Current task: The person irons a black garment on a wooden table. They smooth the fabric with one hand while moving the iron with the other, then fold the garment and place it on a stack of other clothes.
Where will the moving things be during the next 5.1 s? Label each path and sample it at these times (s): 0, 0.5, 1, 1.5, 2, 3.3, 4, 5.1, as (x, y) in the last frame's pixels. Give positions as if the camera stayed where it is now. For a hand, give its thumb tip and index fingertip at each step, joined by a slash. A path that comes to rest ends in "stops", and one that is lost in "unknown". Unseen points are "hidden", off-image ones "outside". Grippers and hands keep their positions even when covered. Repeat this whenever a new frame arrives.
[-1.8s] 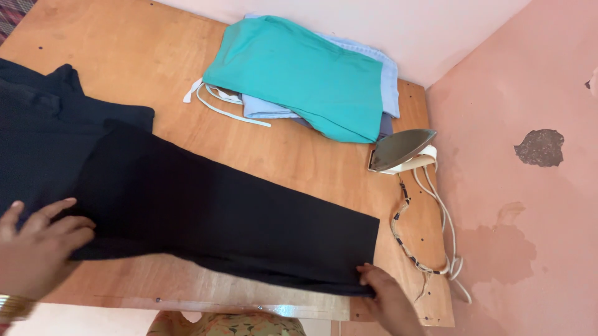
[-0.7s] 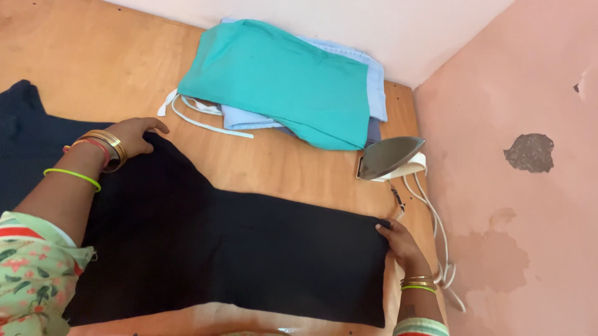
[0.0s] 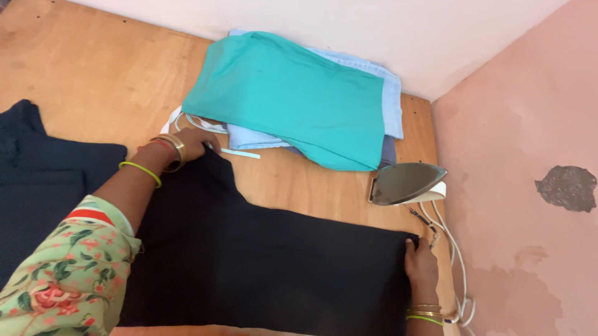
clothes iron with white handle: (407, 185) (407, 185) (407, 185) (407, 185) (407, 185) (407, 185) (407, 185) (536, 303)
left hand: (196, 152)/(215, 152) (229, 154)/(227, 147) (184, 246)/(174, 209) (172, 288)/(148, 247) (247, 205)/(248, 181) (168, 276)/(141, 242) (217, 230)/(203, 198) (214, 225)/(199, 192)
right hand: (408, 240)/(418, 243) (405, 241)/(417, 247) (381, 302)/(408, 285) (384, 316)/(415, 300) (372, 261)/(399, 244) (389, 305)/(418, 289) (404, 268)/(418, 252) (573, 319)/(594, 323)

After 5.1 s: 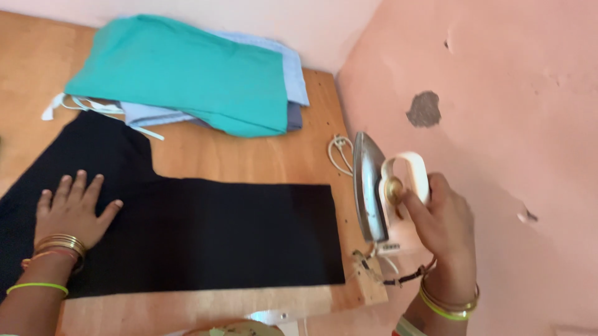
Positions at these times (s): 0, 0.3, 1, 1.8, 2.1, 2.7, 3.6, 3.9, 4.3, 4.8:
clothes iron with white handle: (385, 191) (372, 269) (322, 245) (331, 205) (314, 257) (310, 201) (283, 241) (280, 204) (279, 192) (270, 248)
left hand: (118, 203)/(97, 175) (119, 201)/(97, 172) (282, 248)/(279, 213) (285, 252)/(282, 217) (281, 247)/(282, 214) (280, 244)/(279, 210) (249, 222)/(246, 191) (247, 221)/(245, 190) (245, 223)/(243, 192) (237, 219)/(242, 190)
right hand: (403, 191)/(420, 192) (381, 261)/(389, 251) (326, 231)/(342, 231) (334, 189)/(343, 186) (316, 242)/(329, 239) (313, 176)/(327, 182) (284, 231)/(298, 228) (281, 185)/(296, 183) (275, 172)/(285, 172) (272, 236)/(286, 235)

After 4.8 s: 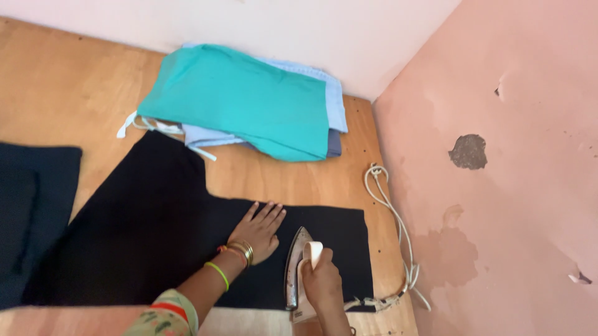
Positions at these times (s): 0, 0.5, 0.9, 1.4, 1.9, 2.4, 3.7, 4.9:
clothes iron with white handle: (303, 271) (309, 212) (311, 222) (284, 269) (289, 217) (283, 256) (267, 256) (259, 213)
left hand: (274, 239)/(280, 211) (276, 237)/(279, 207) (276, 234)/(277, 204) (256, 233)/(259, 206) (246, 239)/(247, 207) (243, 240)/(241, 206) (233, 231)/(235, 206) (227, 213)/(230, 196)
right hand: (307, 259)/(319, 259) (314, 186)/(328, 194) (313, 201)/(321, 199) (290, 253)/(303, 254) (291, 187)/(303, 199) (282, 232)/(290, 234) (266, 236)/(274, 232) (257, 190)/(263, 187)

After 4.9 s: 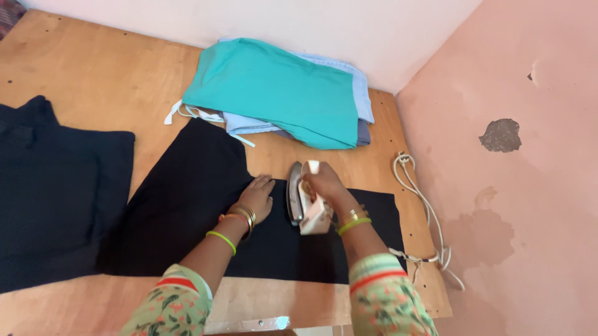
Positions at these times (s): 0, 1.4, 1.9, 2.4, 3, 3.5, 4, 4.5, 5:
clothes iron with white handle: (306, 196) (287, 227) (278, 241) (271, 205) (308, 262) (233, 223) (298, 258) (297, 259) (199, 247)
left hand: (271, 197)/(273, 182) (250, 203)/(252, 184) (244, 201)/(249, 180) (227, 212)/(219, 186) (200, 237)/(193, 200) (183, 221)/(180, 193) (187, 246)/(183, 213) (185, 244)/(179, 213) (158, 227)/(163, 199)
right hand: (305, 175)/(309, 173) (282, 201)/(297, 198) (279, 226)/(292, 218) (264, 182)/(276, 177) (313, 262)/(323, 252) (230, 217)/(234, 202) (302, 255)/(306, 241) (308, 264)/(303, 248) (203, 243)/(201, 227)

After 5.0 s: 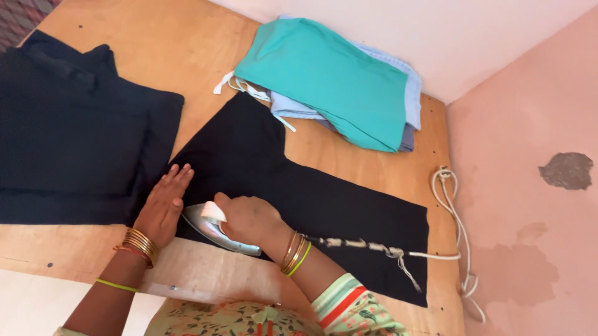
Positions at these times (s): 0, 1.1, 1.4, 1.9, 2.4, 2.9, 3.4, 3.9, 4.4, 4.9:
clothes iron with white handle: (220, 227) (338, 234) (281, 194) (307, 223) (370, 278) (371, 204) (379, 212) (479, 320) (396, 262) (400, 206)
left hand: (183, 199)/(190, 171) (252, 179)/(258, 156) (247, 170)/(250, 144) (247, 171)/(249, 144) (294, 195)/(292, 162) (309, 209)/(311, 178) (311, 210)/(313, 179) (310, 209)/(313, 177) stops
right hand: (224, 223)/(225, 206) (344, 233)/(353, 222) (286, 190)/(292, 177) (311, 215)/(317, 200) (381, 274)/(397, 261) (378, 180)/(389, 186) (385, 197)/(396, 188) (483, 303)/(501, 309) (407, 243)/(413, 253) (414, 178)/(417, 188)

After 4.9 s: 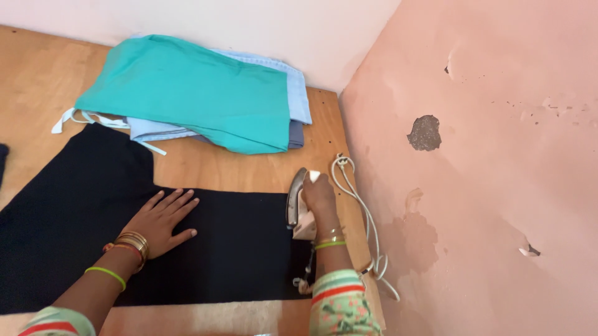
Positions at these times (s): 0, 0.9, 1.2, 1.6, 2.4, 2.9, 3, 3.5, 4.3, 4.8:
clothes iron with white handle: (303, 203) (281, 246) (273, 203) (264, 236) (238, 203) (238, 274) (237, 276) (205, 207) (232, 262) (158, 211)
left hand: (194, 232)/(195, 199) (196, 230)/(196, 197) (195, 229)/(195, 196) (193, 232)/(194, 199) (191, 229)/(193, 196) (164, 226)/(155, 193) (161, 226)/(151, 192) (162, 222)/(152, 188) (118, 226)/(102, 191) (116, 223)/(100, 189)
right hand: (306, 173)/(317, 182) (284, 227)/(296, 233) (273, 173)/(286, 179) (261, 212)/(276, 212) (231, 174)/(248, 176) (234, 256)/(251, 253) (236, 267)/(252, 265) (196, 181)/(214, 181) (236, 261)/(246, 248) (143, 197)/(156, 181)

